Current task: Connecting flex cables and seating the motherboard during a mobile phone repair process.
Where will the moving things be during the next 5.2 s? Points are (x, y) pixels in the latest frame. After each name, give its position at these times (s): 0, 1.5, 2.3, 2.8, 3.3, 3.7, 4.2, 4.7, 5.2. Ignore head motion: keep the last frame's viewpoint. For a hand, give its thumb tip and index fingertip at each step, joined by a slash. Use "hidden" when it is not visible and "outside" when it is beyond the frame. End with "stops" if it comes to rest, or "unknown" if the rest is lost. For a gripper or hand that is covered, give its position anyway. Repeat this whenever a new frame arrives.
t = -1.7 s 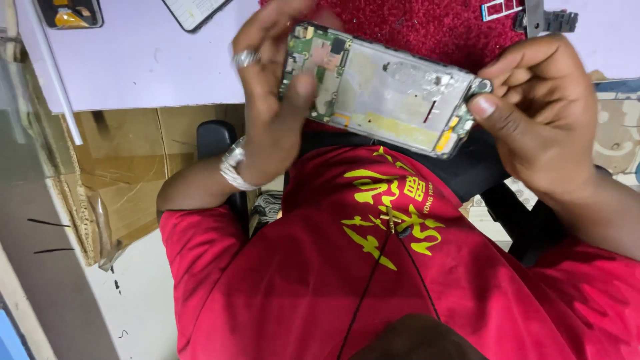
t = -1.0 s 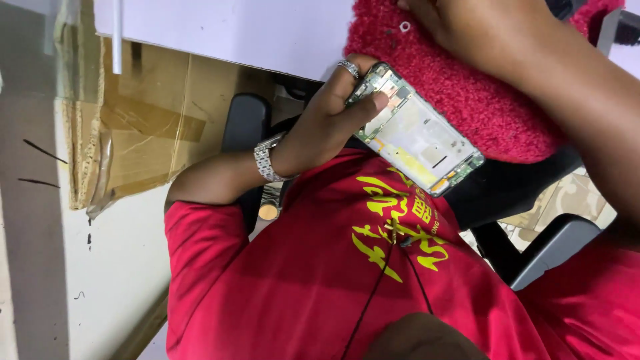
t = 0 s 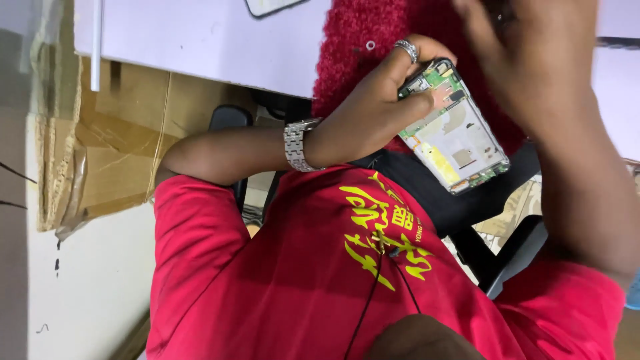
phone frame with green motherboard: (450, 128) (437, 104) (432, 98) (429, 100) (428, 99) (429, 100) (432, 100) (445, 108) (441, 103)
left hand: (437, 95)/(446, 67) (442, 83)/(451, 66) (435, 95)/(435, 82) (432, 103)/(429, 91) (433, 106)/(428, 92) (430, 110)/(429, 94) (432, 102)/(439, 85) (438, 83)/(440, 72) (437, 78)/(440, 68)

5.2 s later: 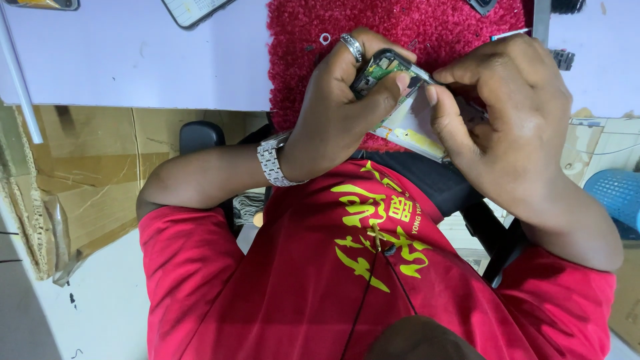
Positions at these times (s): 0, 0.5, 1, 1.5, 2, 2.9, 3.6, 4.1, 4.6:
phone frame with green motherboard: (415, 108) (416, 113) (414, 112) (423, 116) (426, 115) (432, 113) (439, 103) (456, 82) (444, 106)
left hand: (405, 79)/(409, 63) (410, 94)/(407, 85) (408, 101)/(404, 89) (413, 88)/(412, 74) (411, 78)/(414, 62) (409, 75)/(412, 63) (378, 60)/(376, 38) (396, 59)/(401, 38) (417, 101)/(414, 93)
right hand: (429, 84)/(445, 81) (432, 83)/(441, 93) (427, 82)/(442, 93) (444, 80)/(446, 82) (433, 78)/(446, 81) (455, 87)/(450, 85) (513, 65)/(517, 46) (503, 78)/(526, 24) (479, 100)/(483, 61)

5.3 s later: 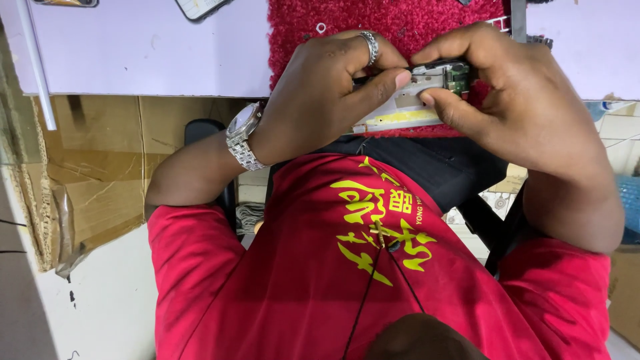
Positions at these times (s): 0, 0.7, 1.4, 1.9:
phone frame with green motherboard: (405, 100) (398, 102) (395, 92) (391, 81)
left hand: (405, 76)/(406, 76) (405, 73)/(385, 81) (408, 62)/(404, 47) (400, 54)/(399, 30)
right hand: (428, 95)/(424, 55) (418, 83)/(419, 52) (413, 81)/(421, 25) (429, 68)/(449, 28)

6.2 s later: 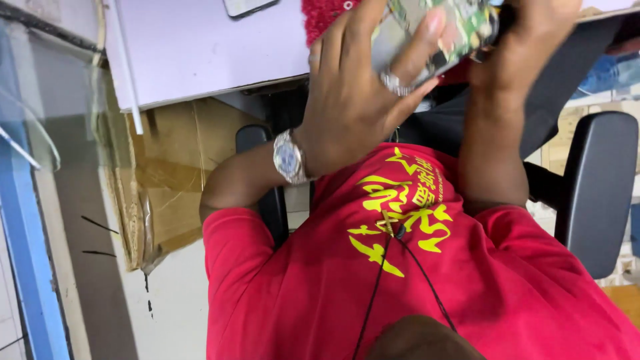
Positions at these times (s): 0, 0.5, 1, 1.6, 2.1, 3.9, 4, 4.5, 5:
phone frame with green motherboard: (430, 40) (454, 53) (464, 60) (435, 69) (436, 52) (350, 21) (355, 24) (354, 19) (392, 33)
phone display panel with orange flex cable: hidden hidden hidden (445, 3) (444, 1) hidden (509, 9) (464, 27) (460, 21)
left hand: (433, 73)/(432, 21) (459, 58)/(479, 57) (455, 69)/(479, 73) (457, 92)/(416, 34) (452, 74)/(462, 64) outside outside outside (341, 3)/(439, 32)

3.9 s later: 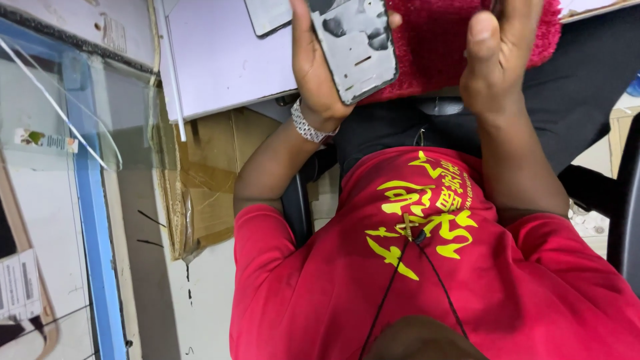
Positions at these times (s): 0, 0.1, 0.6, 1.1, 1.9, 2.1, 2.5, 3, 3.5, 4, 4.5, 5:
phone frame with green motherboard: (350, 35) (355, 38) (346, 34) (381, 44) (358, 39) (364, 39) (371, 34) (361, 19) (357, 10) (340, 10) (333, 13) (334, 16)
phone display panel with orange flex cable: hidden (501, 11) (464, 31) (459, 26) (430, 41) (430, 42) (466, 20) outside (605, 47) (608, 62) (601, 67) (577, 49)
left hand: (295, 8)/outside (301, 7)/outside (294, 20)/(373, 11) (329, 21)/(431, 39) (305, 19)/(399, 19) (315, 15)/(401, 19) (314, 25)/(422, 16) (309, 17)/outside (299, 7)/outside (272, 4)/outside (265, 19)/outside (288, 39)/outside

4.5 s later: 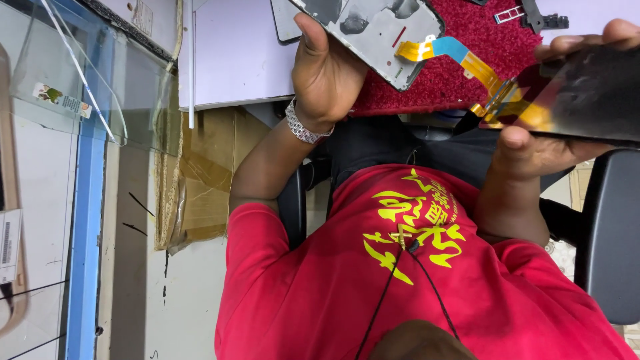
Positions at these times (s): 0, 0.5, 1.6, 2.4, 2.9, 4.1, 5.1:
phone frame with green motherboard: (365, 22) (362, 27) (364, 52) (362, 46) (373, 57) (391, 75) (398, 76)
phone display panel with orange flex cable: (580, 95) (564, 76) (478, 62) (457, 70) (450, 63) (457, 80) (502, 80)
left hand: (303, 18)/outside (319, 41)/outside (347, 85)/(334, 36) (353, 75)/(328, 30) (367, 96)/(343, 46) (386, 124)/(373, 59) (393, 119)/(378, 53)
right hand: (521, 133)/(632, 69) (482, 121)/(605, 88) (477, 89)/(463, 38) (450, 96)/(473, 31) (441, 111)/(475, 34) (417, 129)/(490, 47) (452, 130)/(536, 72)

